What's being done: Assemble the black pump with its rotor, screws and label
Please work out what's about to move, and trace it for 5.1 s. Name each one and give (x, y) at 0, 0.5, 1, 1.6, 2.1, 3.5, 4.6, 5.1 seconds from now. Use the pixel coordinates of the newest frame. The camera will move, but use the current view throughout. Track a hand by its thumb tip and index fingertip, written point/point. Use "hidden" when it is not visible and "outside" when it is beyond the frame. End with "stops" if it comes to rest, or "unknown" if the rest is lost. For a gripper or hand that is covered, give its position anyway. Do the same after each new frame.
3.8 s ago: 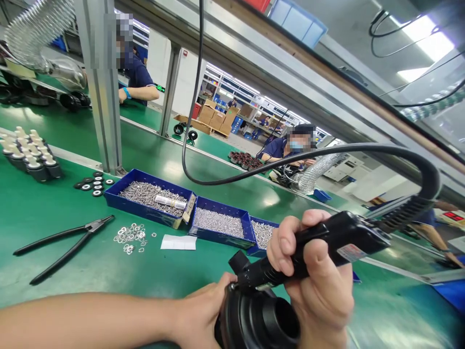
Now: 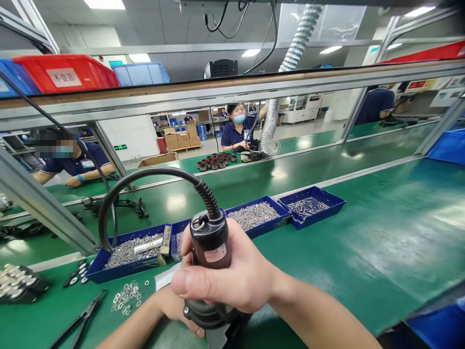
black corded electric screwdriver: (211, 257) (203, 272) (234, 193) (229, 206) (223, 221) stops
white label backing sheet: (166, 278) (166, 278) (166, 278) (167, 264) (157, 247) (152, 318) hidden hidden
small silver label: hidden hidden hidden hidden hidden (179, 317) (191, 286) (183, 307)
right hand: (168, 324)/(188, 261) (155, 334)/(196, 285) (216, 193)/(226, 192) (185, 228)/(185, 220) (165, 254)/(164, 242) (152, 320)/(144, 320) (198, 297)/(201, 270) (189, 322)/(192, 311)

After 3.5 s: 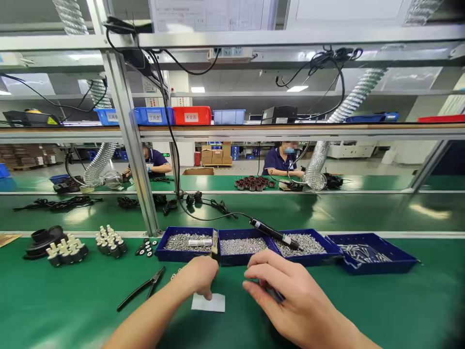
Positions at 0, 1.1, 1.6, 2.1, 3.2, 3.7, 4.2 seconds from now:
black pump: (304, 283) (304, 283) (304, 283) (304, 283) (304, 283) (304, 283) (290, 281)
small silver label: (272, 290) (258, 281) (262, 291) (261, 289) (268, 290) (274, 311) (309, 239)
left hand: (204, 305)/(206, 284) (261, 288)/(250, 284) unknown
right hand: (249, 286)/(244, 284) (266, 292)/(265, 273) (269, 303)/(268, 297) (276, 297)/(277, 294) (279, 303)/(277, 292) (267, 340)/(261, 332) (277, 259)/(303, 236)

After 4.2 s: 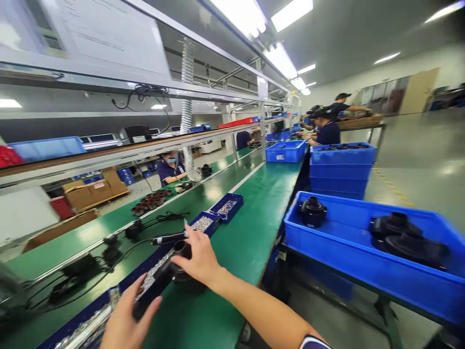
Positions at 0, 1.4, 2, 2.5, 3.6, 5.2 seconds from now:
black pump: (183, 269) (187, 319) (185, 321) (187, 320) (188, 319) (201, 316)
small silver label: (187, 226) outside outside outside outside hidden
left hand: (157, 296)/(145, 275) outside/(168, 327) outside/(168, 325) outside/(169, 326) outside/(171, 326) outside/(177, 334)
right hand: (172, 261)/(183, 226) (209, 341)/outside (207, 345)/outside (207, 343)/outside (206, 345)/outside outside/(217, 272)

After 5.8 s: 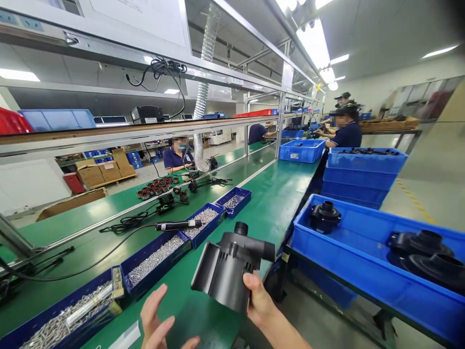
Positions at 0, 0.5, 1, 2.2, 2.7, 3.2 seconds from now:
black pump: (231, 269) (234, 264) (223, 281) hidden hidden (194, 281)
left hand: (191, 324)/(173, 319) (181, 319)/(171, 315) (169, 311)/(160, 300) (151, 301)/(156, 276) (163, 303)/(159, 278) (160, 304)/(163, 284)
right hand: (243, 276)/(223, 267) (249, 272)/(231, 267) (241, 267)/(219, 256) unknown

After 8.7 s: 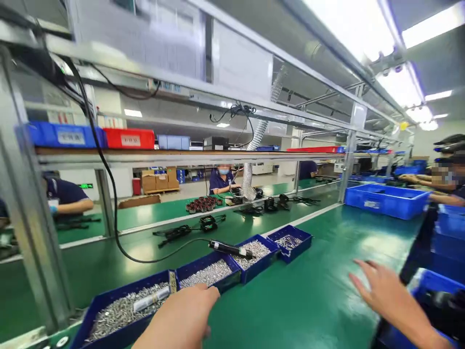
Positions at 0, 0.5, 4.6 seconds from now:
left hand: (197, 333)/(217, 306) outside/(189, 333) outside/(188, 339)
right hand: (335, 273)/(332, 262) (205, 318)/(203, 314) unknown

